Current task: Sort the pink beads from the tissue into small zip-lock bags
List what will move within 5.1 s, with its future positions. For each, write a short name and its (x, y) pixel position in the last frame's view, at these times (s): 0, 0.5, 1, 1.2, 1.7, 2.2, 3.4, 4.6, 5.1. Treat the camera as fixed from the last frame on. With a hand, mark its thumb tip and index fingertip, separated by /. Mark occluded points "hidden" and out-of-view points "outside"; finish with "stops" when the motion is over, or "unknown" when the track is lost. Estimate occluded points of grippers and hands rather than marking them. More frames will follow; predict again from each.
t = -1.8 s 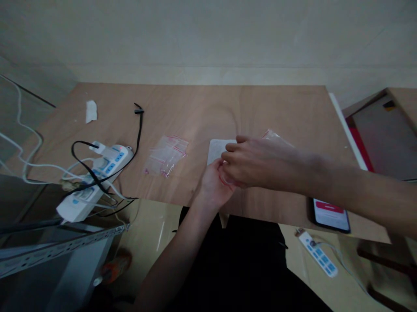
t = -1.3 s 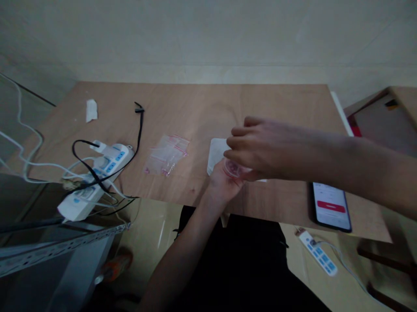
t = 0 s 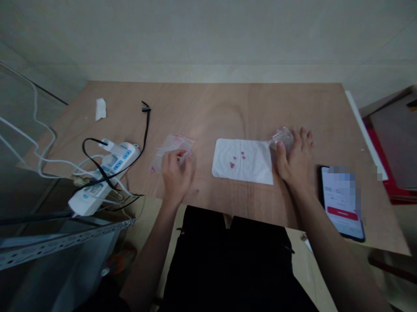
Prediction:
small clear zip-lock bag: (166, 158) (161, 160) (201, 160) (215, 167) (232, 169) (242, 180) (240, 157) (284, 144) (291, 147)
left hand: (188, 157)/(187, 152) (161, 155)/(164, 153) (209, 162)/(207, 162) (217, 169)/(215, 169) (230, 174)/(230, 173) (231, 177)/(231, 176) (232, 154)/(233, 164) (193, 151)/(180, 144) (154, 155)/(160, 156)
right hand: (280, 144)/(292, 130) (284, 145)/(291, 131) (209, 173)/(205, 165) (228, 168)/(222, 168) (235, 174)/(227, 170) (233, 206)/(231, 158) (242, 151)/(240, 133) (278, 145)/(301, 127) (284, 146)/(295, 128)

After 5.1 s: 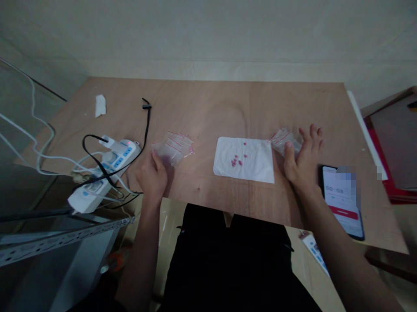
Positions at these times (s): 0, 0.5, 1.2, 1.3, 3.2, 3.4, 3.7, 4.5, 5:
small clear zip-lock bag: (160, 156) (228, 166) (248, 165) (252, 166) (276, 166) (272, 166) (258, 155) (248, 151) (286, 144)
left hand: (156, 153)/(162, 154) (211, 161)/(213, 167) (243, 166)/(243, 167) (239, 167)/(240, 171) unknown
right hand: (287, 145)/(298, 127) (228, 166)/(224, 164) (244, 171)/(238, 167) (253, 166)/(248, 165) (258, 175)/(259, 157) (256, 176)/(256, 158) (245, 164)/(246, 149) (249, 152)/(250, 149) (272, 150)/(276, 134)

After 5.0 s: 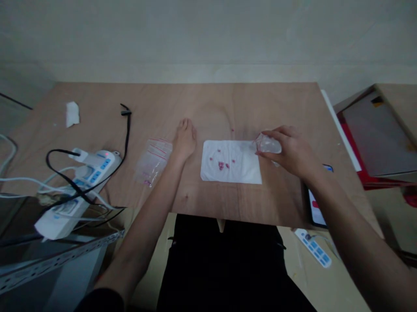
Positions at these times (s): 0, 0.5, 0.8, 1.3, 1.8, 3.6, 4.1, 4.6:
small clear zip-lock bag: (268, 145) (268, 144) (270, 145) (280, 151) stops
small clear zip-lock bag: hidden hidden hidden hidden hidden (154, 161) (151, 160) (201, 166)
small pink bead: (233, 130) (233, 130) (233, 130) (213, 129) (206, 127) hidden hidden hidden
left hand: (194, 129)/(191, 120) (188, 130)/(192, 129) (191, 130)/(193, 128) (193, 126)/(190, 125) (196, 125)/(189, 127) unknown
right hand: (255, 151)/(257, 135) (258, 145)/(266, 129) (258, 146)/(281, 125) (214, 128)/(212, 129) (205, 127)/(201, 125) (182, 167)/(178, 165) (160, 159)/(162, 158) (216, 171)/(206, 160)

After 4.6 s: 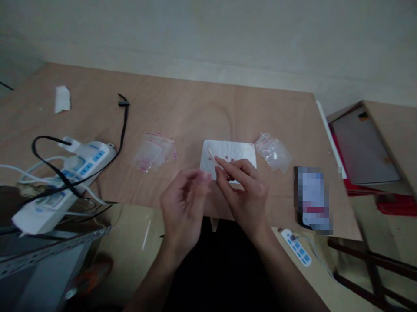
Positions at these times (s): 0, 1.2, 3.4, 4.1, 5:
small clear zip-lock bag: (210, 165) (244, 178) (290, 152) (276, 150) (294, 158)
left hand: (217, 171)/(216, 169) (239, 179)/(238, 191) unknown
right hand: (220, 171)/(213, 159) (243, 185)/(235, 181) (267, 158)/(265, 143) (265, 155)/(281, 143) (273, 161)/(290, 140)

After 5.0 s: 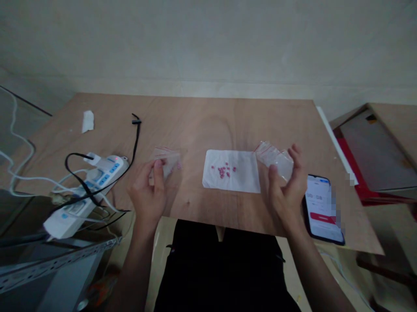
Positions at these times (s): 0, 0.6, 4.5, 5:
small clear zip-lock bag: (162, 168) (227, 175) (239, 174) (235, 172)
left hand: (160, 163)/(166, 163) (228, 176)/(229, 177) unknown
right hand: (268, 167)/(283, 146) (234, 187)/(227, 178) (225, 171)/(221, 161) (242, 164)/(244, 172)

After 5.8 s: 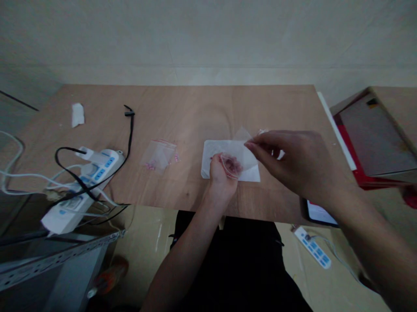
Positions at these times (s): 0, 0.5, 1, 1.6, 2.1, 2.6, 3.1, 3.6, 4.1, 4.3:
small clear zip-lock bag: (238, 153) (283, 149) (289, 154) stops
small clear zip-lock bag: (158, 155) (158, 155) (158, 155) (159, 155) (176, 152) (220, 167) (227, 165) (228, 172) (238, 181) (245, 180)
left hand: (223, 152)/(227, 157) (234, 146)/(232, 151) (233, 146)/(230, 151) (164, 158)/(160, 153) (166, 158)/(176, 160) (219, 161)/(222, 165) (228, 167)/(227, 167) (226, 174)/(227, 182) (229, 170)/(226, 187) (230, 170)/(226, 187)
right hand: (249, 147)/(248, 156) (288, 152)/(306, 141) (263, 148)/(269, 137) (261, 145)/(270, 128) (226, 153)/(230, 134) (230, 174)/(218, 164) (230, 174)/(223, 165) (229, 176)/(221, 176) (237, 191)/(231, 160) (231, 202)/(234, 167)

